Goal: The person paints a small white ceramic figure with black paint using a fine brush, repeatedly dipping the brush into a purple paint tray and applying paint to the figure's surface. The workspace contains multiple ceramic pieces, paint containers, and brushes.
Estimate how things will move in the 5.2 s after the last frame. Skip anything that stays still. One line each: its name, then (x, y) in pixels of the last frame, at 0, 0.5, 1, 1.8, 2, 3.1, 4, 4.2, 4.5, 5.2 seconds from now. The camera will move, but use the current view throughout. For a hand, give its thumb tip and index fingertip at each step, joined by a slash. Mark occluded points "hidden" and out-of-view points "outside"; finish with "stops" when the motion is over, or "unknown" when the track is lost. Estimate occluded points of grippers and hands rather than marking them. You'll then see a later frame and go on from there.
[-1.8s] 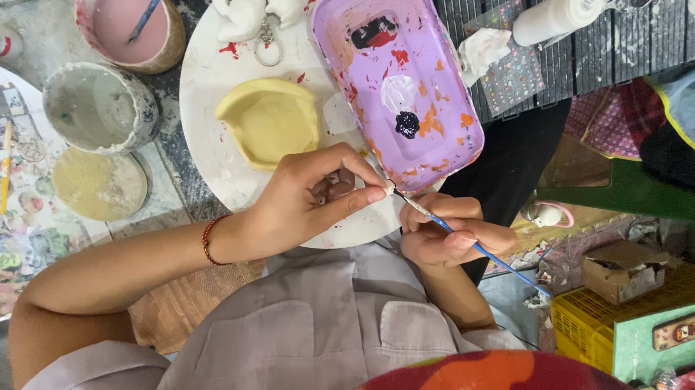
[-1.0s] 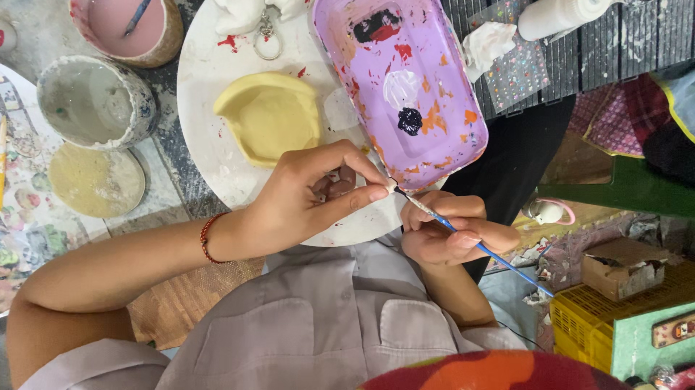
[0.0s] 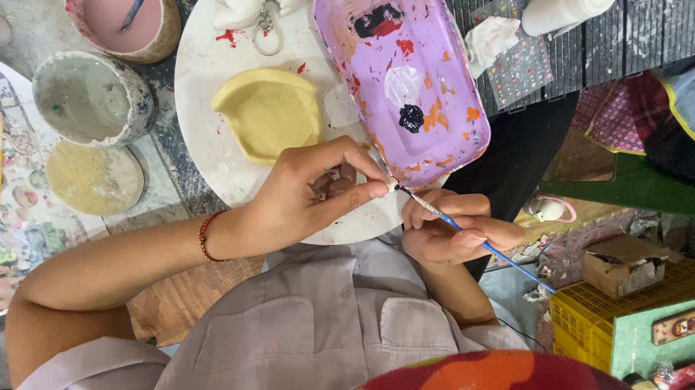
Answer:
right hand: (475, 242)/(467, 223) (465, 246)/(463, 226) (465, 247)/(464, 225) (471, 247)/(467, 226) (476, 247)/(462, 215) (476, 239)/(470, 223) (489, 236)/(477, 212) (492, 235)/(479, 213) (487, 241)/(475, 219) (481, 240)/(473, 222)

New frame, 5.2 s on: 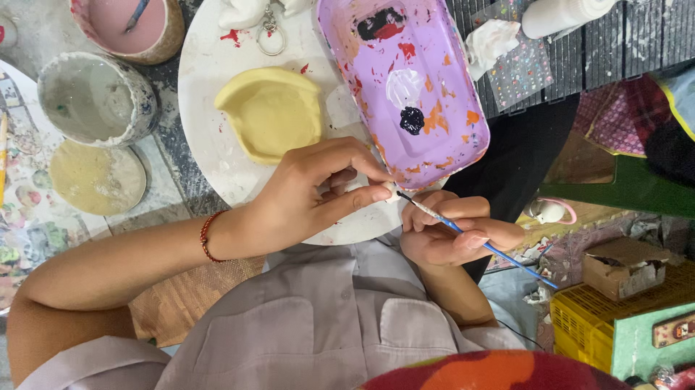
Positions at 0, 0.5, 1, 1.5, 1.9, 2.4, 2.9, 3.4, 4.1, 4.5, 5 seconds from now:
fine blue paintbrush: (478, 241) (478, 240) (479, 240) (482, 238) (480, 238) (483, 235) (475, 238) (463, 244) (467, 240) (444, 246) (434, 261)
left hand: (386, 195)/(382, 185) (385, 196)/(383, 184) (385, 198)/(380, 183) (386, 195)/(383, 183) (384, 194)/(382, 183) (384, 194)/(384, 181) (379, 196)/(386, 180) (381, 199)/(383, 183) (380, 200)/(386, 171) (379, 197)/(393, 166) (378, 202)/(393, 172)
right hand: (481, 240)/(473, 222) (478, 245)/(468, 219) (483, 241)/(472, 222) (487, 240)/(478, 216) (482, 243)/(470, 217) (489, 232)/(478, 214) (477, 239)/(477, 220) (453, 242)/(466, 230) (464, 241)/(468, 222) (442, 251)/(456, 241) (430, 259)/(445, 249)

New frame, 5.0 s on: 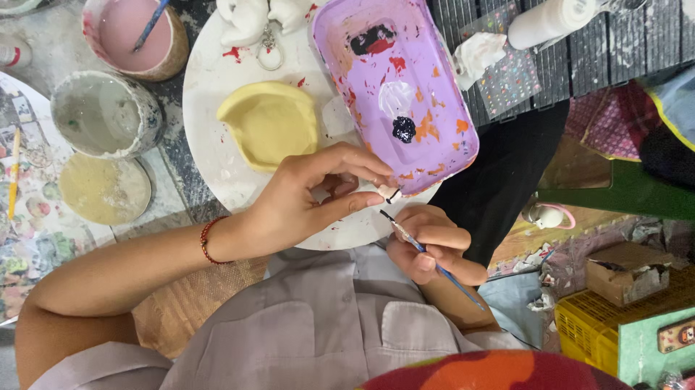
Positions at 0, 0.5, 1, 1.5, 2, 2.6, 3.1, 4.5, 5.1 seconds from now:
small white ceramic figure: (389, 193) (380, 188) (392, 144) (390, 156) (369, 124) (419, 118) (455, 147) (504, 138) (503, 137)
fine blue paintbrush: (432, 261) (482, 204) (487, 196) (488, 205) (492, 172) (576, 217) (627, 252) outside outside
left hand: (374, 202)/(388, 172) (365, 200)/(383, 155) (384, 163)/(396, 131) (374, 171)/(390, 146) (348, 148)/(367, 115) (399, 135)/(420, 93) (428, 157)/(455, 121) (463, 142)/(521, 100) (464, 141)/(522, 93)
right hand: (428, 259)/(442, 249) (487, 202)/(482, 193) (490, 201)/(471, 190) (475, 201)/(466, 203) (492, 175)/(473, 176) (561, 213)/(537, 204) (615, 244)/(578, 210) (689, 277)/(623, 223) (690, 271)/(620, 224)

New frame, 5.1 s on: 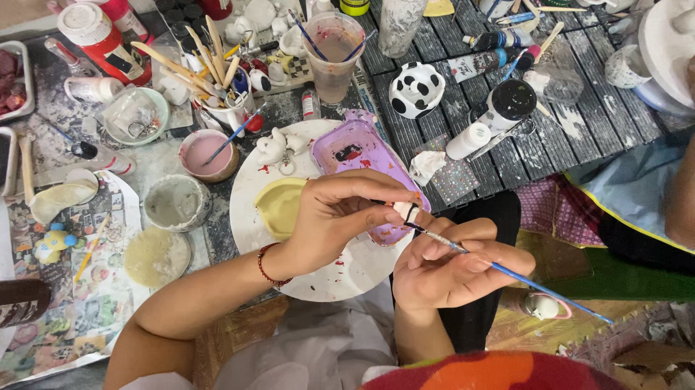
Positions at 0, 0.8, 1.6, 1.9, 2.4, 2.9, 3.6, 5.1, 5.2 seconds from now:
small white ceramic figure: (406, 211) (406, 209) (405, 209) (406, 206) (397, 172) (406, 195) (413, 212) (434, 199) (431, 203)
fine blue paintbrush: (508, 272) (509, 268) (507, 271) (509, 266) (517, 233) (507, 251) (513, 293) (525, 282) (519, 284)
left hand: (392, 215)/(406, 192) (391, 214)/(406, 191) (390, 212)/(405, 192) (390, 211)/(405, 191) (380, 185)/(396, 158) (387, 207)/(407, 178) (394, 221)/(417, 194) (415, 210)/(433, 180) (413, 213)/(428, 181)
right hand: (480, 255)/(474, 249) (482, 254)/(478, 245) (479, 253)/(474, 247) (481, 249)/(478, 243) (498, 230)/(493, 221) (483, 244)/(488, 233) (485, 276)/(503, 264) (506, 260)/(513, 255) (504, 260)/(514, 259)

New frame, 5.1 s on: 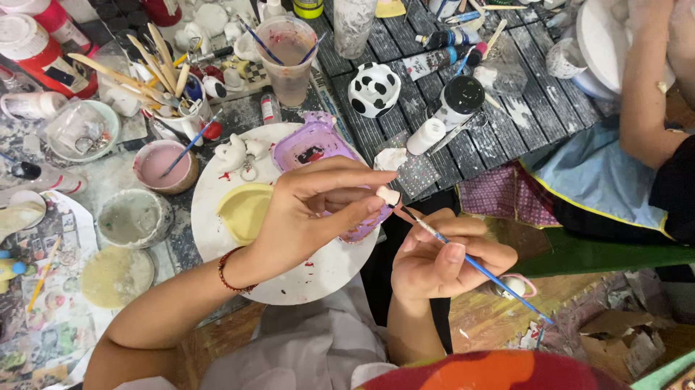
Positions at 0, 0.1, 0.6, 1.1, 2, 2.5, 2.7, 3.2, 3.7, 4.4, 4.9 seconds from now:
small white ceramic figure: (389, 196) (387, 200) (387, 206) (387, 215) stops
fine blue paintbrush: (476, 265) (471, 268) (478, 239) (477, 232) (479, 231) (479, 243) (478, 243) (475, 240) (476, 244) (473, 236) (474, 243)
left hand: (372, 208)/(386, 178) (371, 210)/(383, 179) (368, 217)/(378, 195) (369, 223)/(380, 205) stops
right hand: (457, 247)/(466, 242) (455, 247)/(467, 245) (462, 232)/(457, 228) (459, 227)/(451, 228) (469, 219)/(456, 228) (456, 233)/(456, 232) (455, 235)/(455, 233) (459, 228)/(455, 228) (459, 232)/(459, 230) (457, 225)/(451, 231) (452, 234)/(456, 234)

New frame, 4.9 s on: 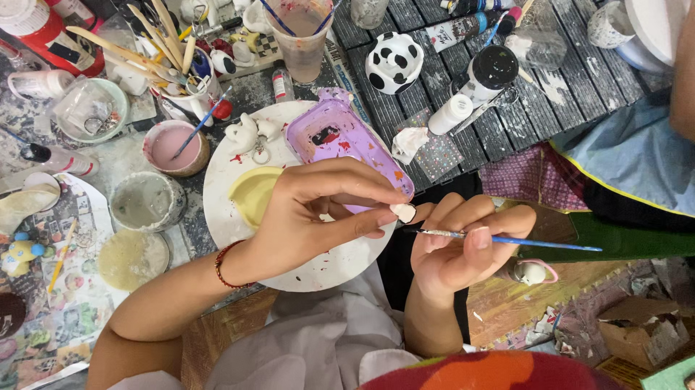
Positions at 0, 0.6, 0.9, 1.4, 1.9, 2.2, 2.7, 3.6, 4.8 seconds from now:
small white ceramic figure: (403, 212) (400, 213) (401, 215) (401, 216) (401, 216) (400, 218) (399, 215) (398, 229) (399, 231)
fine blue paintbrush: (503, 239) (509, 238) (511, 235) (511, 236) (509, 234) (508, 232) (509, 226) (498, 224) (494, 219)
left hand: (383, 219)/(399, 195) (380, 219)/(399, 197) (382, 222)/(399, 199) (385, 226)/(401, 205) (383, 225)/(400, 205) (384, 227)/(399, 206) (381, 223)/(398, 201) (382, 237)/(398, 217) (381, 238)/(400, 220)
right hand: (479, 229)/(482, 228) (474, 228)/(480, 225) (477, 221)/(484, 222) (473, 224)/(478, 225) (473, 223)/(479, 222) (473, 220)/(475, 225) (494, 221)/(483, 221) (470, 221)/(475, 216) (477, 214)/(476, 215)

